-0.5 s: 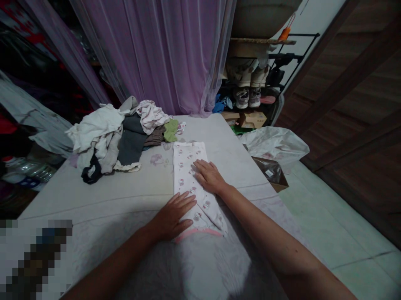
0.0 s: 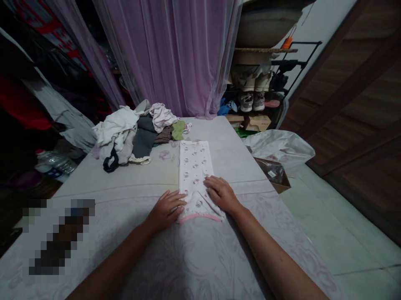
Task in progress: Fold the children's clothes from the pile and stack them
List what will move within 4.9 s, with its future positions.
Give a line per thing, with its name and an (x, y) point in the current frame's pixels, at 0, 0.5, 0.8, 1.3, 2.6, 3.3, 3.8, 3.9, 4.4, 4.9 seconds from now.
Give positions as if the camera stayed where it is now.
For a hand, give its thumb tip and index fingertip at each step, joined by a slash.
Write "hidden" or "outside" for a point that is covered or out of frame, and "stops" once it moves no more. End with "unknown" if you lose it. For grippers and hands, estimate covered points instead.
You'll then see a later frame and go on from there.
white printed child's shirt with pink collar: (197, 182) (198, 182) (198, 181) (196, 179) (197, 166) (196, 163) (197, 185) (198, 186) (198, 183) (199, 188)
left hand: (183, 209)/(187, 206) (184, 208)/(185, 208) (183, 213)/(187, 211) (182, 210)/(191, 201) (184, 165)/(183, 169) (186, 160)/(186, 162) (181, 156)/(180, 161) (182, 153)/(178, 154) (186, 146)/(181, 148) (184, 158)/(185, 155)
right hand: (208, 190)/(202, 184) (203, 186)/(199, 185) (207, 185)/(203, 185) (199, 207)/(193, 194) (209, 162)/(211, 170) (207, 164)/(210, 155) (214, 160)/(211, 160) (211, 151)/(211, 152) (204, 147)/(207, 146) (210, 156)/(208, 156)

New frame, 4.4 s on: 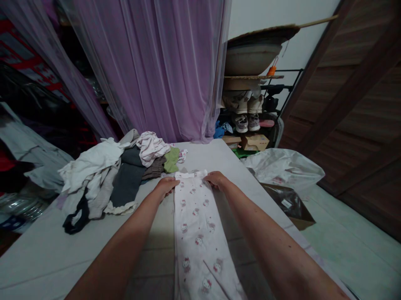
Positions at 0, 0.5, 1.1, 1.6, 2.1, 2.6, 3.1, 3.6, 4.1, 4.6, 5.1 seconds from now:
white printed child's shirt with pink collar: (200, 238) (204, 252) (201, 252) (203, 256) (200, 256) (202, 255) (201, 262) (204, 257) stops
left hand: (182, 182)/(176, 184) (179, 204)/(181, 197) (166, 223)/(178, 223) (191, 209)/(190, 195) (166, 216)/(169, 216) (176, 220)/(171, 226) unknown
right hand: (203, 181)/(207, 180) (214, 198)/(210, 196) (226, 222)/(213, 221) (195, 209)/(195, 195) (207, 220)/(202, 208) (179, 224)/(178, 224) (181, 214)/(178, 213) (181, 207)/(179, 207) (187, 236)/(181, 223) (194, 219)/(193, 218) (198, 217)/(197, 217)

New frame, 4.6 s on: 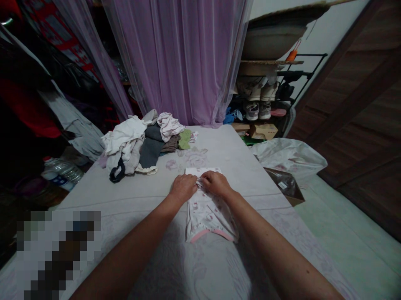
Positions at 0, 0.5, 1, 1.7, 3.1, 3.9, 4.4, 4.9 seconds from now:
white printed child's shirt with pink collar: (207, 207) (207, 206) (208, 206) (208, 206) (208, 202) (203, 180) (205, 184) (206, 187)
left hand: (195, 186)/(196, 182) (194, 182)/(196, 179) (198, 185)/(198, 180) (196, 180)/(196, 183) (188, 225)/(197, 223) (191, 170)/(190, 173) (193, 188)/(187, 175) unknown
right hand: (203, 180)/(201, 181) (206, 179)/(205, 181) (206, 178)/(204, 181) (210, 187)/(207, 189) (232, 222)/(222, 218) (221, 171)/(222, 167) (223, 181)/(223, 173) (225, 186)/(224, 178)

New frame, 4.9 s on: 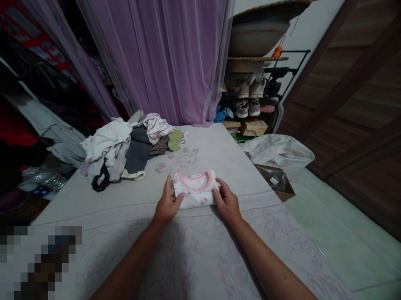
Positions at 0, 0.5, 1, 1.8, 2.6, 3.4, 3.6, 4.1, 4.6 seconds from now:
right hand: (215, 188)/(215, 179) (213, 180)/(214, 182) (213, 177)/(212, 179) (208, 169)/(211, 176) (198, 183)/(200, 172) (206, 182)/(205, 174) (215, 182)/(214, 185) (217, 185)/(217, 182) (203, 190)/(203, 178)

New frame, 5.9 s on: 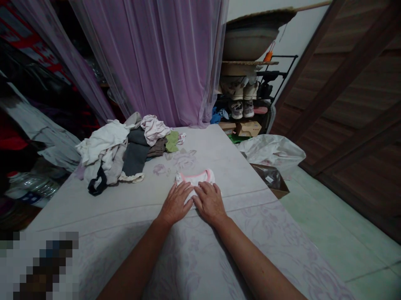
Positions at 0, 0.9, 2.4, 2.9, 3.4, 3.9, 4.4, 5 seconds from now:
left hand: (191, 199)/(194, 188) (193, 203)/(197, 189) (205, 170)/(204, 174) (206, 173)/(208, 168) (207, 177)/(209, 171) (176, 175)/(176, 174) (177, 176)/(176, 177) (192, 188)/(186, 176)
right hand: (194, 196)/(193, 188) (203, 194)/(200, 191) (218, 187)/(215, 177) (212, 180)/(213, 178) (213, 192)/(212, 183) (202, 181)/(203, 172) stops

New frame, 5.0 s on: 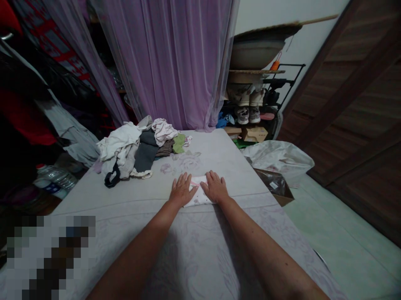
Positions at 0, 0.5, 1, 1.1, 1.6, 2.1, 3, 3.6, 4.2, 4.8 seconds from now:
white printed child's shirt with pink collar: (198, 191) (196, 187) (197, 186) (197, 188) (197, 186) (208, 153) (216, 154) stops
left hand: (195, 187)/(190, 175) (189, 193)/(183, 182) (190, 196)/(185, 184) (187, 196)/(179, 187) (187, 190)/(184, 188) unknown
right hand: (203, 182)/(206, 173) (209, 183)/(211, 178) (209, 192)/(212, 181) (214, 190)/(217, 183) (211, 188)/(214, 185) (223, 153)/(227, 144) (203, 165)/(204, 158) (203, 193)/(199, 187) (205, 193)/(202, 191) (205, 193)/(202, 192)

